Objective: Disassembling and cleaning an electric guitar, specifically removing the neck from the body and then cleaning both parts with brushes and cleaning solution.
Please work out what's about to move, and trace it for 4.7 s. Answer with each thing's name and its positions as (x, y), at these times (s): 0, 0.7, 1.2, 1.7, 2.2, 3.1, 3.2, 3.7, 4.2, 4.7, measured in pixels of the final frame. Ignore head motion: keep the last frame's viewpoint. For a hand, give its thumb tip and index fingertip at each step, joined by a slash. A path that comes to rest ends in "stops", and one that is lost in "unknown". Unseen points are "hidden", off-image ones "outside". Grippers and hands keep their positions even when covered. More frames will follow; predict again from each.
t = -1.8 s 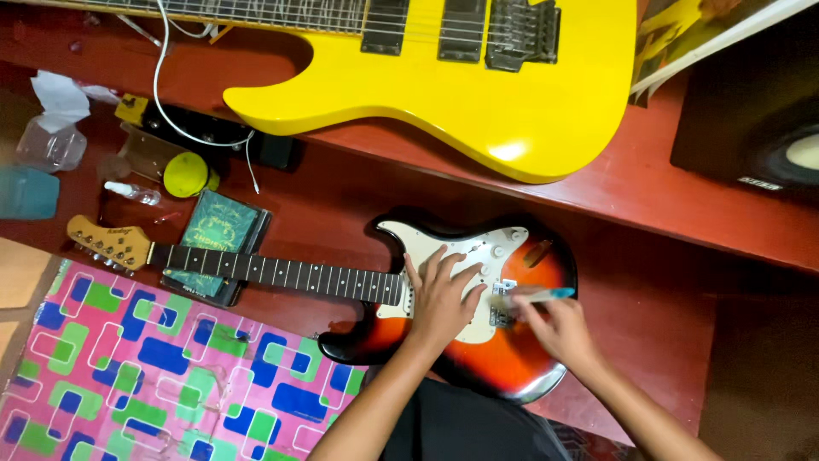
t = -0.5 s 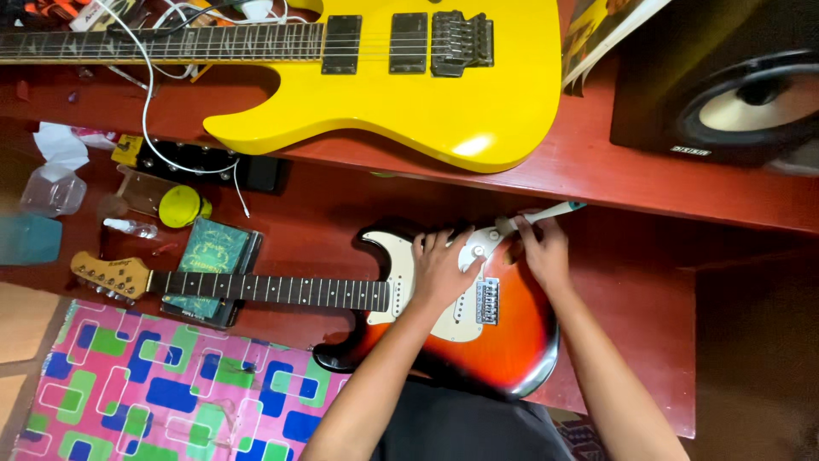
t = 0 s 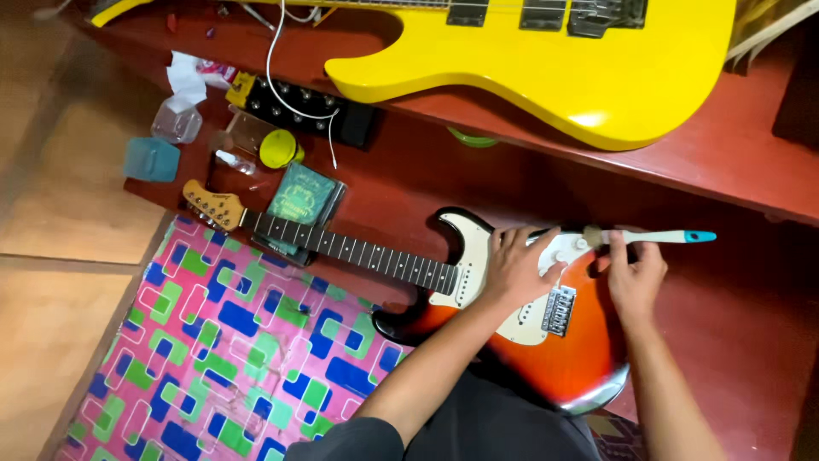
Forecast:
small white paintbrush with teal tip: (646, 237) (616, 249) (536, 276) (475, 237) (626, 290) (636, 274) (612, 277) (609, 288) (629, 257) (629, 346)
left hand: (559, 268)/(556, 234) (558, 274)/(548, 241) (485, 263)/(482, 244) (443, 262)/(440, 221) (497, 306)/(501, 272) (546, 325)/(531, 280) (553, 338)/(535, 287) (539, 372)/(526, 311) (450, 361)/(481, 319) (493, 386)/(486, 317)
right hand: (616, 231)/(616, 245) (585, 248)/(590, 242) (518, 274)/(516, 263) (463, 242)/(465, 232) (605, 273)/(615, 272) (600, 280)/(605, 269) (597, 281)/(599, 273) (594, 286)/(592, 281) (602, 273)/(600, 271) (592, 334)/(593, 347)

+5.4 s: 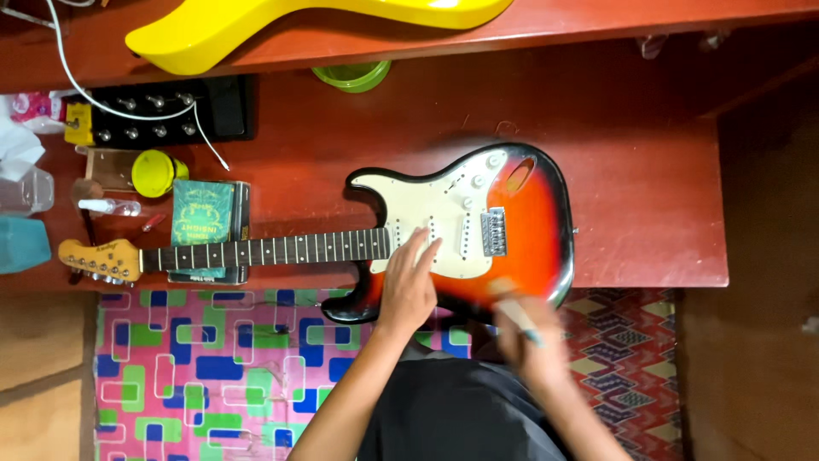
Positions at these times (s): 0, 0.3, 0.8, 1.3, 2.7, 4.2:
small white paintbrush with teal tip: (516, 312) (504, 319) (456, 312) (397, 311) (516, 237) (399, 212)
left hand: (422, 272)/(443, 242) (349, 289)/(365, 260) (327, 291)/(336, 286) (344, 280)/(358, 278) (367, 270)/(356, 258) (373, 262)/(353, 227)
right hand: (504, 307)/(502, 311) (486, 303)/(487, 297) (442, 309)/(441, 296) (393, 305)/(389, 297) (515, 254)/(493, 252) (379, 242)/(379, 232)

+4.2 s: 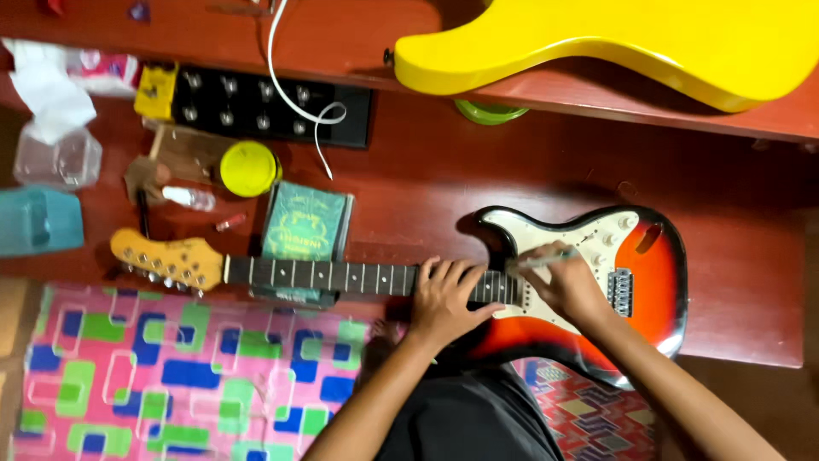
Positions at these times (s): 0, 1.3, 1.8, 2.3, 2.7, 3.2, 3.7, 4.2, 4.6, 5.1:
small white paintbrush with teal tip: (541, 260) (513, 269) (484, 289) (481, 298) (533, 234) (519, 249) (520, 270) (488, 263) (475, 327) (484, 297)
left hand: (502, 307)/(486, 267) (500, 312)/(481, 268) (471, 309)/(450, 260) (473, 313)/(450, 264) (491, 310)/(462, 247) (483, 287)/(477, 278) (467, 289)/(463, 283) (414, 267)/(412, 263) (413, 273)/(413, 269) (413, 275)/(415, 269)
right hand: (510, 287)/(514, 277) (490, 292)/(495, 284) (477, 291)/(476, 288) (471, 298)/(474, 295) (475, 249)/(487, 239) (488, 280)/(474, 262) (475, 292)/(474, 286) (484, 266)/(471, 257) (465, 317)/(464, 313) (466, 305)/(458, 301)

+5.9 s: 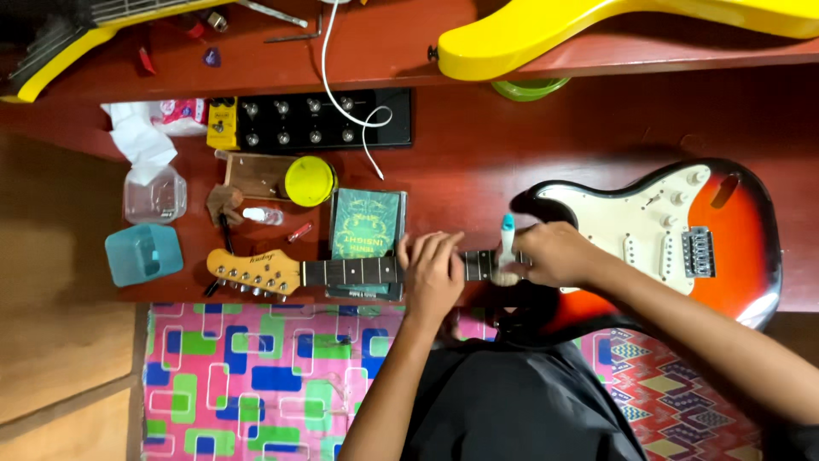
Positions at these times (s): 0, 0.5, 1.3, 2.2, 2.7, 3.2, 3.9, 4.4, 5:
small white paintbrush with teal tip: (507, 247) (499, 255) (518, 212) (503, 213) (493, 226) (473, 239) (451, 221) (419, 231) (409, 234)
left hand: (452, 251)/(461, 235) (440, 249)/(448, 225) (425, 252)/(418, 211) (421, 259)/(424, 247) (397, 275)/(399, 231) (395, 274)/(399, 229) (376, 285)/(360, 258) (376, 281)/(363, 264) (350, 286)/(322, 253)
right hand: (503, 264)/(508, 250) (491, 265)/(484, 254) (488, 244)/(486, 232) (478, 257)/(485, 239) (456, 263)/(456, 247) (459, 269)/(463, 248) (430, 264)/(423, 248) (398, 270)/(396, 257) (392, 276)/(400, 266)

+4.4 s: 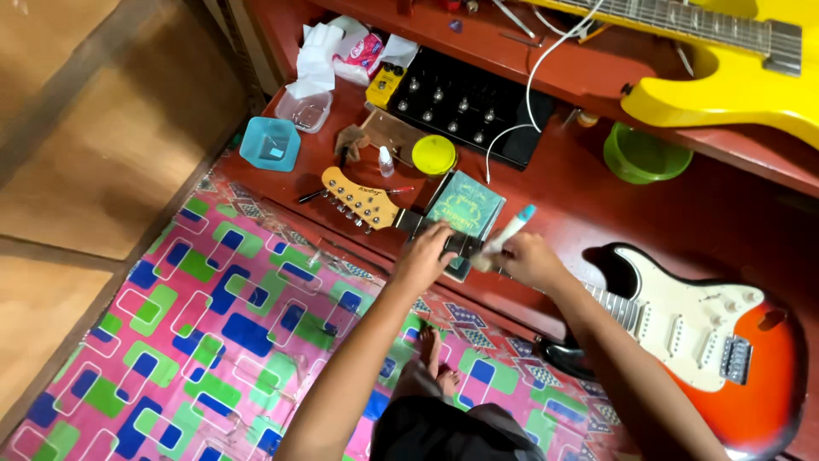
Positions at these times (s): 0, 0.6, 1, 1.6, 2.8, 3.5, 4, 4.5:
small white paintbrush with teal tip: (504, 237) (495, 236) (489, 236) (475, 223) (432, 209) (381, 175) stops
small clear spray bottle: (385, 161) (385, 161) (385, 161) (385, 161) (377, 147) (263, 101) (270, 104) (459, 212)
small brown cloth: (351, 142) (351, 142) (351, 142) (351, 142) (351, 142) (365, 135) (384, 102) (562, 295)
left hand: (453, 257)/(453, 237) (439, 246)/(434, 207) (430, 239)/(432, 194) (419, 236)/(416, 183) (383, 150)/(378, 145) (273, 107)/(279, 95) (281, 103)/(295, 100) (467, 217)/(477, 198)
right hand: (487, 251)/(489, 241) (481, 253)/(489, 250) (470, 236)/(465, 232) (438, 216)/(457, 228) (430, 187)/(423, 175) (361, 136)/(362, 135) (394, 108)/(398, 106) (569, 291)/(583, 295)

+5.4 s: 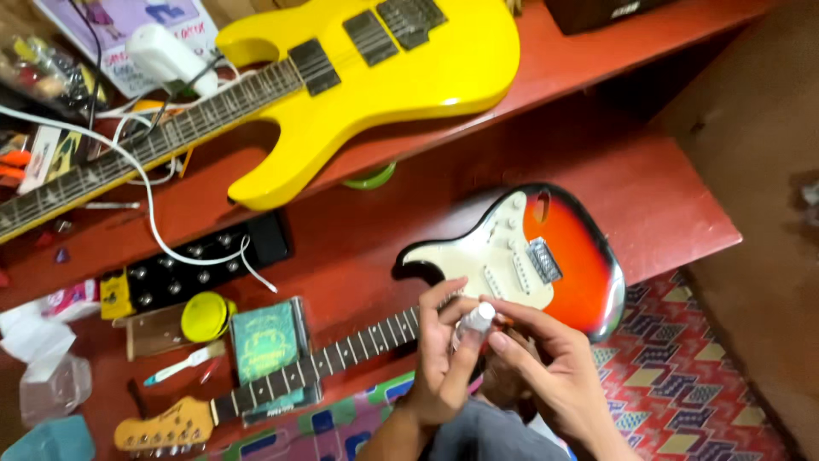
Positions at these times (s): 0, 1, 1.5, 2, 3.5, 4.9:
small brown cloth: (509, 362) (610, 266) (617, 255) (643, 265) (627, 250) (631, 245)
left hand: (478, 329)/(466, 282) (487, 294)/(475, 273) (502, 294)/(491, 279) (530, 279)/(522, 263) (522, 251)/(513, 234) (557, 330)/(550, 311)
right hand: (496, 337)/(488, 302) (592, 255)/(582, 244) (600, 245)/(590, 235) (628, 250)/(618, 240) (604, 230)/(594, 220) (621, 251)/(628, 229)

